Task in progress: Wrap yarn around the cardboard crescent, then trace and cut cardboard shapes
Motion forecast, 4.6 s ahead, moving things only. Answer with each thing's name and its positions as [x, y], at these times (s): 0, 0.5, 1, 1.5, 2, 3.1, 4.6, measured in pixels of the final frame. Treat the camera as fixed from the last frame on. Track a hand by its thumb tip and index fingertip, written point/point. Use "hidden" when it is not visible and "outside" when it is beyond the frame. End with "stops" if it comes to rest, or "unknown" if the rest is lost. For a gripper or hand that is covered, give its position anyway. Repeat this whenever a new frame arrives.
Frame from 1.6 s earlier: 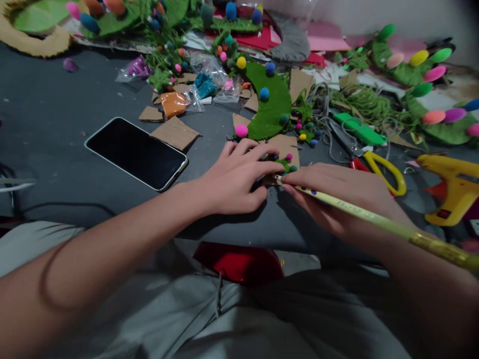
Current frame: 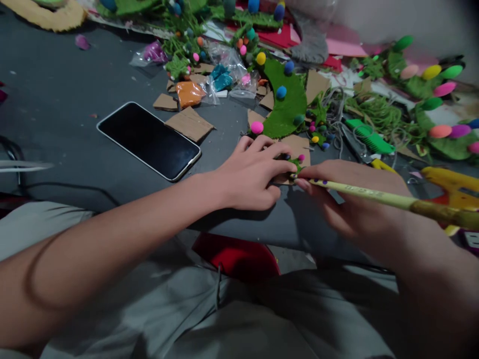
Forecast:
yellow pencil with purple spots: [374, 195] [372, 181] [372, 154] [372, 133] [360, 124] [339, 141] [338, 139]
brown cardboard scrap with a frayed corner: [295, 156] [295, 156] [295, 156] [290, 159] [275, 147] stops
small green yarn crescent with pompoms: [296, 166] [294, 165] [272, 129] [263, 122] stops
left hand: [272, 185]/[293, 178] [271, 185]/[292, 178] [262, 161]/[274, 142] [271, 205]/[280, 184] [258, 196]/[267, 175] [252, 191]/[266, 175] [250, 195]/[265, 174]

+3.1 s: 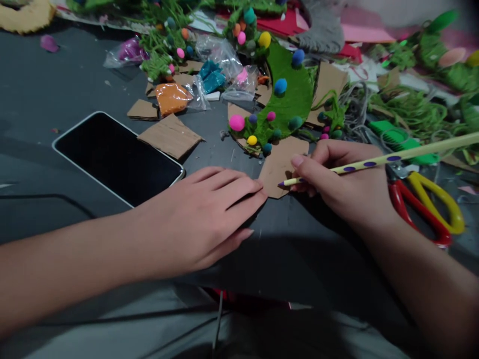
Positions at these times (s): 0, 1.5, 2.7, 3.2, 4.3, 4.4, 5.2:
yellow pencil with purple spots: [378, 162] [377, 158] [372, 162] [372, 161] [404, 158] [404, 161] [390, 170]
brown cardboard scrap with a frayed corner: [282, 168] [282, 168] [282, 168] [282, 168] [286, 176] [286, 175] [284, 188]
left hand: [250, 227]/[268, 200] [247, 231]/[268, 200] [248, 231]/[269, 200] [246, 231]/[269, 200] [246, 225]/[262, 186] [245, 221]/[260, 181] [250, 209]/[262, 172]
right hand: [288, 157]/[309, 183] [283, 164]/[304, 183] [287, 167]/[306, 187] [287, 168]/[305, 188] [310, 138]/[304, 171] [309, 140]/[306, 173] [289, 171]/[305, 191]

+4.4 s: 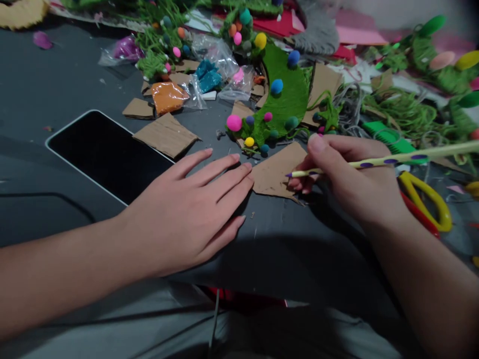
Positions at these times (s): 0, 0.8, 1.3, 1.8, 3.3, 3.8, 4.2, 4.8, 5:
yellow pencil with purple spots: [391, 161] [377, 168] [356, 171] [354, 163] [352, 162] [371, 164] [368, 175] [374, 172] [372, 174]
brown cardboard scrap with a frayed corner: [280, 174] [278, 186] [275, 188] [275, 188] [275, 188] [275, 188] [278, 180] stops
left hand: [240, 219]/[256, 180] [245, 208]/[258, 171] [243, 227]/[259, 191] [253, 255]/[257, 191] [253, 264]/[256, 194] [253, 263]/[256, 193] [259, 254]/[263, 194] [253, 252]/[262, 196] [252, 253]/[261, 195]
right hand: [302, 140]/[299, 172] [282, 169]/[298, 189] [263, 179]/[286, 189] [263, 173]/[289, 190] [262, 174]/[288, 192] [281, 157]/[307, 181] [287, 164]/[305, 186] [295, 163]/[311, 182] [294, 170]/[308, 185]

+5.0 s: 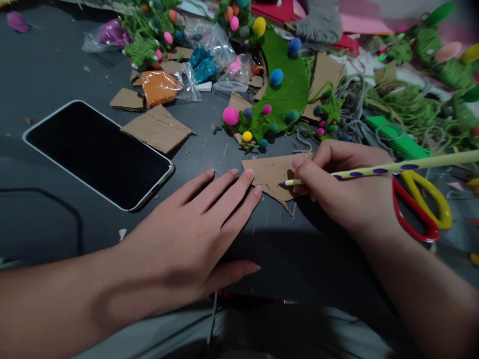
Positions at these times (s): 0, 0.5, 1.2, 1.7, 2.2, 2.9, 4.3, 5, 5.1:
yellow pencil with purple spots: [378, 171] [376, 170] [376, 169] [376, 168] [376, 167] [374, 171] [371, 174] [382, 156] [383, 155]
brown cardboard scrap with a frayed corner: [278, 176] [278, 176] [278, 176] [278, 176] [278, 176] [278, 176] [278, 176] [275, 185] [273, 187]
left hand: [250, 254]/[260, 193] [250, 253]/[260, 193] [248, 250]/[259, 194] [249, 253]/[259, 194] [249, 252]/[259, 194] [250, 253]/[260, 193] [250, 255]/[260, 192] [249, 252]/[254, 189] [249, 251]/[251, 186]
right hand: [294, 166]/[309, 183] [288, 170]/[304, 187] [289, 171]/[304, 188] [288, 170]/[305, 188] [289, 170]/[304, 188] [287, 174]/[303, 192] [286, 172]/[300, 189] [284, 175]/[315, 191] [281, 194]/[318, 205]

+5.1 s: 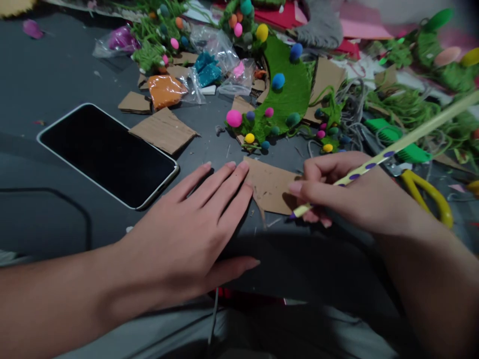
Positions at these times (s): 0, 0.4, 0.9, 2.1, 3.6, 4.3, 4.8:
yellow pencil with purple spots: [380, 158] [391, 156] [395, 147] [372, 161] [379, 162] [380, 160] [374, 166]
brown cardboard scrap with a frayed corner: [275, 187] [277, 197] [279, 202] [283, 195] stops
left hand: [251, 250]/[253, 186] [251, 247]/[258, 188] [254, 269]/[262, 219] [253, 255]/[267, 210] [250, 253]/[269, 209] stops
right hand: [282, 194]/[318, 205] [281, 197]/[315, 203] [285, 189]/[322, 201] [280, 172]/[301, 190] [287, 167]/[306, 187] [286, 169]/[307, 188] [277, 173]/[300, 191]

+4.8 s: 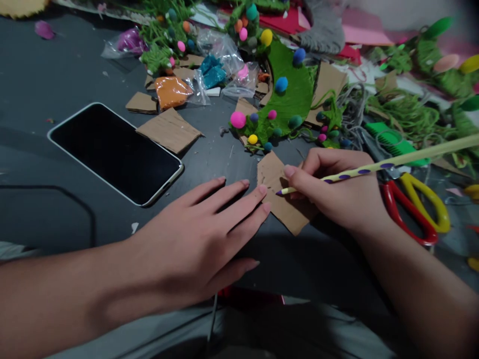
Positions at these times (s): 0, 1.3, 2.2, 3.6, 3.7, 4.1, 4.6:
left hand: [251, 250]/[270, 210] [255, 258]/[273, 215] [255, 259]/[273, 214] [254, 258]/[274, 216] [255, 257]/[273, 216] [254, 258]/[273, 215] [253, 253]/[271, 217]
right hand: [279, 173]/[302, 191] [283, 173]/[302, 191] [283, 171]/[302, 192] [279, 178]/[303, 191] [284, 172]/[307, 189] [282, 174]/[308, 190] [290, 162]/[313, 181]

